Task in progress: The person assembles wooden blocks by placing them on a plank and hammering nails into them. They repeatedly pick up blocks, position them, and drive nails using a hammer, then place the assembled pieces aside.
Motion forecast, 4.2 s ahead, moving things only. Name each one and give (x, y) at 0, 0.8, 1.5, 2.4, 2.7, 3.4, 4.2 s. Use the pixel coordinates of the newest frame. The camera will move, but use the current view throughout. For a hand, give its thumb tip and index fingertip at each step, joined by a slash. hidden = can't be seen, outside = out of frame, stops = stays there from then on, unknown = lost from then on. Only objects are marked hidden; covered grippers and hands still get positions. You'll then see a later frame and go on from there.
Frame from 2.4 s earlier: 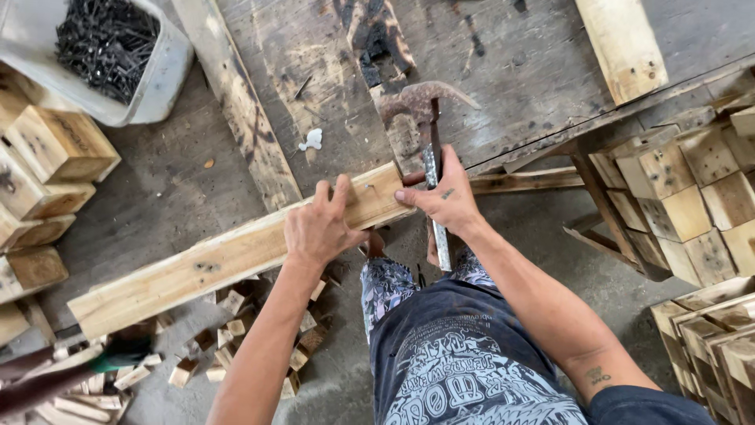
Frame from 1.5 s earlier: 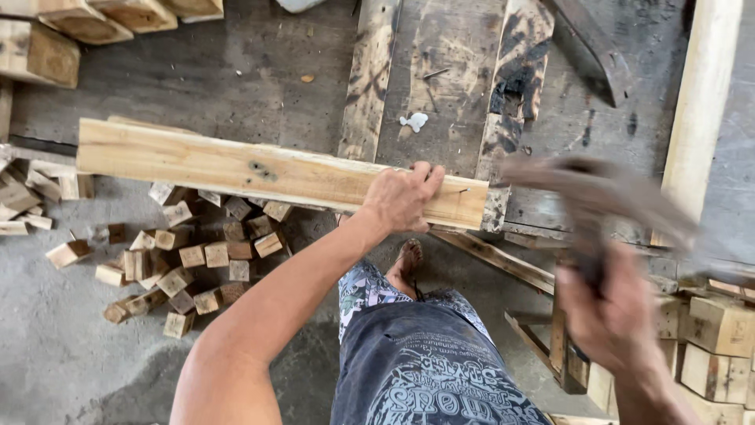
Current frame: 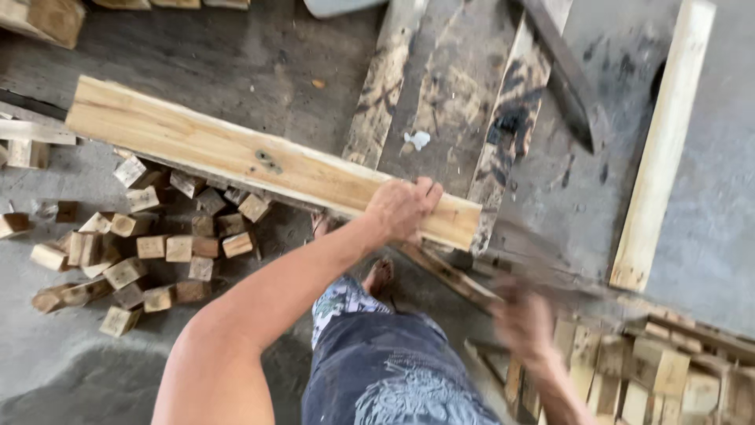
claw hammer: (521, 266) (491, 240) (481, 183) (266, 88) (266, 91) (270, 83) (268, 76)
long pale plank with a knot: (274, 162) (277, 157) (318, 157) (318, 159) (319, 162) (327, 161) (318, 154)
small wooden block: hidden hidden (175, 246) (159, 115) (162, 117) (174, 110) (169, 107)
left hand: (418, 238)/(424, 194) (418, 223)/(424, 192) (183, 240)/(189, 230) (168, 156)/(167, 85) (172, 158)/(173, 90) (184, 152)/(182, 79) (184, 150)/(178, 76)
right hand: (502, 288)/(503, 282) (498, 275)/(514, 272) (461, 225)/(471, 227) (264, 131)/(275, 111) (262, 134)/(275, 110) (272, 126)/(281, 106) (272, 120)/(278, 103)

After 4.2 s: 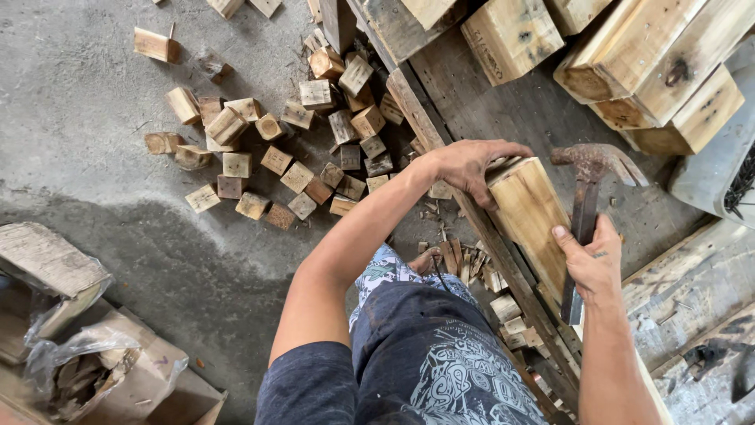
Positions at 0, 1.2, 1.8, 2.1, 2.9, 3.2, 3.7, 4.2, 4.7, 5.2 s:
claw hammer: (586, 198) (584, 198) (558, 193) (546, 184) (539, 184) (541, 184) (605, 211) (624, 270) (582, 257) (545, 246)
long pale plank with a knot: (584, 295) (581, 299) (590, 314) (592, 316) (601, 332) (607, 330) (650, 349) stops
bunch of dark nails: hidden hidden (446, 190) (475, 181) (507, 187) (502, 184) (505, 189) (502, 192) (502, 183) (430, 168)
left hand: (485, 211)/(531, 153) (494, 197)/(519, 138) (445, 176)/(453, 178) (480, 157)/(482, 155) (515, 183)/(523, 175) (515, 183)/(520, 174) (513, 192)/(526, 181) (515, 196)/(525, 185) (511, 193)/(529, 181) (433, 154)/(438, 139)
right hand: (555, 228)/(571, 220) (554, 228)/(569, 220) (530, 226)/(549, 226) (519, 219)/(540, 221) (514, 220)/(533, 220) (515, 218)/(535, 220) (570, 246)/(578, 247) (579, 303)/(600, 307) (546, 289)/(561, 297) (526, 281)/(545, 286)

